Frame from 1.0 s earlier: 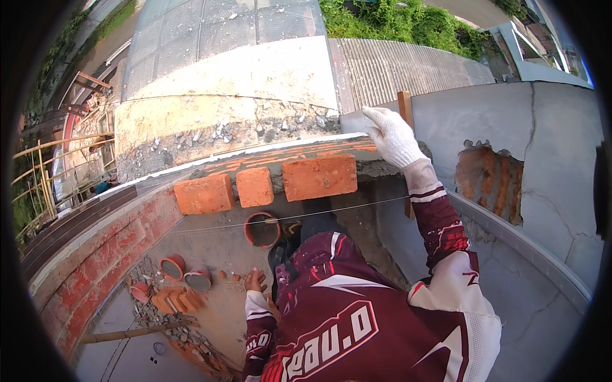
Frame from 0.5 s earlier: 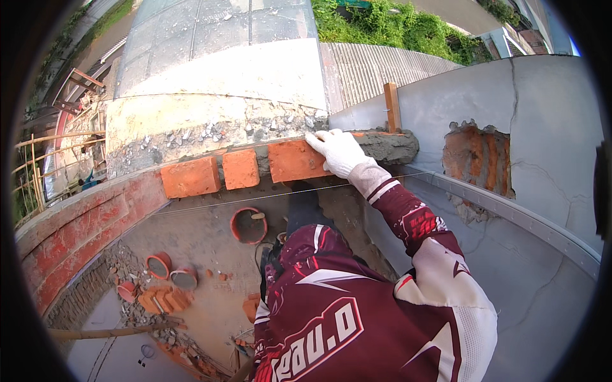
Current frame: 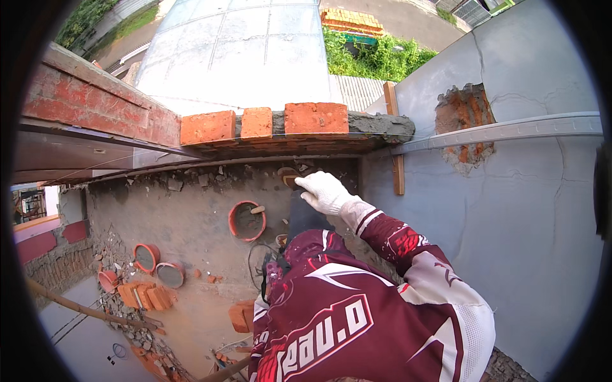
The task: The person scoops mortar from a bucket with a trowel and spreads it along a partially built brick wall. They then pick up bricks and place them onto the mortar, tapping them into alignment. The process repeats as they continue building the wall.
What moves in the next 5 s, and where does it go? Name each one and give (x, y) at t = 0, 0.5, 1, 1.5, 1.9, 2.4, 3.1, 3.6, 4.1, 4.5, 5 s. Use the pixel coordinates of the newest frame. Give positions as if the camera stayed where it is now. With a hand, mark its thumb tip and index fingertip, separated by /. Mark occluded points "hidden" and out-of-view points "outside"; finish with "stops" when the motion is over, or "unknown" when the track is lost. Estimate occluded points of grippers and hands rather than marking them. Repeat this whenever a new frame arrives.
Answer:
orange clay brick: (238, 318) (238, 318) (238, 318) (238, 318) (242, 315) (255, 313) (226, 278) (295, 226) (338, 114) (393, 96) (392, 123)
left hand: (268, 292)/(266, 292) (272, 287)/(266, 285) (306, 278)/(318, 272) (276, 289)/(266, 295) (263, 310)/(261, 310) (249, 318)/(244, 317) (236, 287)/(210, 287) (312, 275)/(264, 248) (345, 158)/(319, 92) (377, 115)/(372, 78) (378, 143)/(377, 108)
right hand: (306, 196)/(299, 180) (376, 238)/(380, 227) (345, 185)/(340, 175) (335, 192)/(331, 183) (354, 211)/(352, 198) (327, 231)/(328, 218) (275, 253)/(280, 241) (306, 217)/(295, 214) (356, 119)/(357, 108) (397, 180)/(400, 178) (321, 282)/(327, 283)

